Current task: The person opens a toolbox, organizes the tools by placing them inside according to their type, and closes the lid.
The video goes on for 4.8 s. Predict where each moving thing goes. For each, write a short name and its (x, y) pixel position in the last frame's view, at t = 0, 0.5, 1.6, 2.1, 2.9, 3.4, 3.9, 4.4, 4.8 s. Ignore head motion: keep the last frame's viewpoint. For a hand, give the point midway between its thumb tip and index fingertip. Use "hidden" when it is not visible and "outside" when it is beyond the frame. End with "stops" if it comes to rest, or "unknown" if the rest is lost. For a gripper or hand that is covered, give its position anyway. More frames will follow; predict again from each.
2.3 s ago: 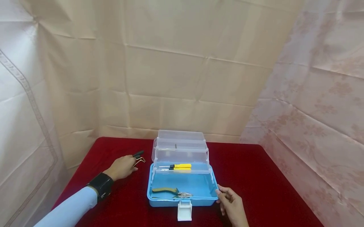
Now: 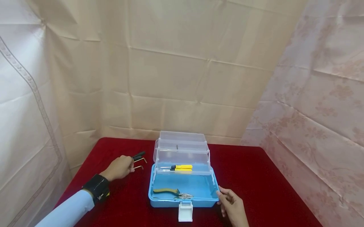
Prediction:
L-shaped metal hex key: (138, 167) (140, 160) (141, 153) (142, 151) (142, 148) (143, 146) (145, 144) (147, 144) (148, 143)
left hand: (134, 170) (136, 165) (138, 157) (139, 156) (139, 153) (140, 152) (143, 150) stops

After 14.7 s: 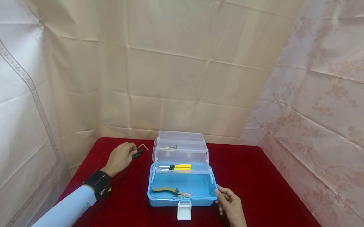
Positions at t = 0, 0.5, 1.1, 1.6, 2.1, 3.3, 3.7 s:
L-shaped metal hex key: (141, 146) (142, 145) (143, 144) (145, 143) (148, 142) (156, 141) (160, 142)
left hand: (137, 152) (138, 151) (140, 150) (141, 149) (144, 147) (153, 146) (155, 146)

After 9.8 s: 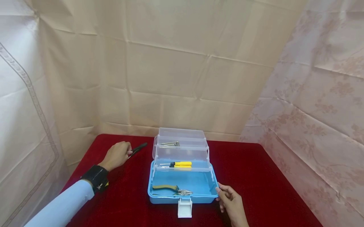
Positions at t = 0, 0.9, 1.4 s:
left hand: (130, 152) (136, 147) unknown

